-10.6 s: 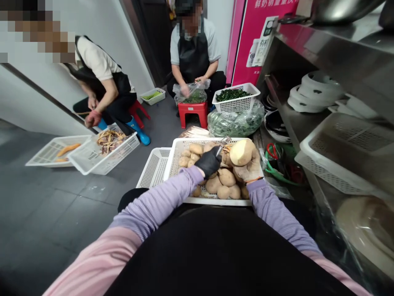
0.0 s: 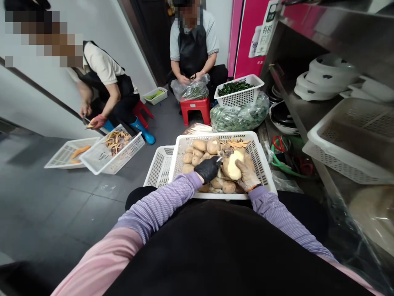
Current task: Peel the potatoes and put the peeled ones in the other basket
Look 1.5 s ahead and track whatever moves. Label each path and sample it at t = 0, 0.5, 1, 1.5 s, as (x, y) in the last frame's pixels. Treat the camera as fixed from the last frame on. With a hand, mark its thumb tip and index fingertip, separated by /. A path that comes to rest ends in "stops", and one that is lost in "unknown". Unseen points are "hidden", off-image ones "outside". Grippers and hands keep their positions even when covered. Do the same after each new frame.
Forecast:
metal vegetable peeler: (220, 159) (225, 152) (226, 160) (230, 168)
large round potato: (234, 164) (239, 157) (242, 154) (245, 150)
left hand: (218, 163)/(220, 162) (225, 160)/(224, 157) (227, 172)/(226, 166) (229, 171)/(230, 171)
right hand: (234, 161)/(237, 153) (239, 151)/(242, 145) unknown

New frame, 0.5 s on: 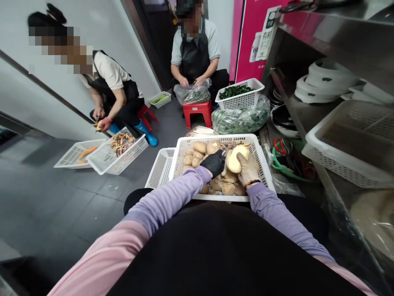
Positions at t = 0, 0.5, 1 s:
metal vegetable peeler: (223, 153) (225, 161) (228, 169)
large round potato: (238, 159) (241, 155) (244, 152)
left hand: (223, 162)/(223, 158) (225, 174)/(225, 168) (227, 172)/(228, 172)

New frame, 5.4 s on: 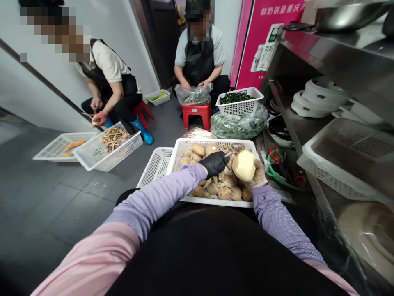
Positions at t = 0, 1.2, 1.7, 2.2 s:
metal vegetable peeler: (228, 154) (200, 183) hidden hidden
large round potato: (244, 165) hidden (161, 181) (161, 181)
left hand: (228, 161)/(226, 165) (197, 195)/(199, 196) unknown

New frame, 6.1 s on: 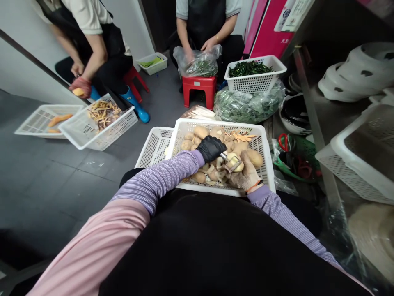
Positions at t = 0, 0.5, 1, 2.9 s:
metal vegetable peeler: (227, 159) (218, 153) (226, 161) (224, 157)
left hand: (221, 148)/(219, 149) (213, 146)/(212, 145) (223, 152)/(222, 153) (216, 142)/(214, 143)

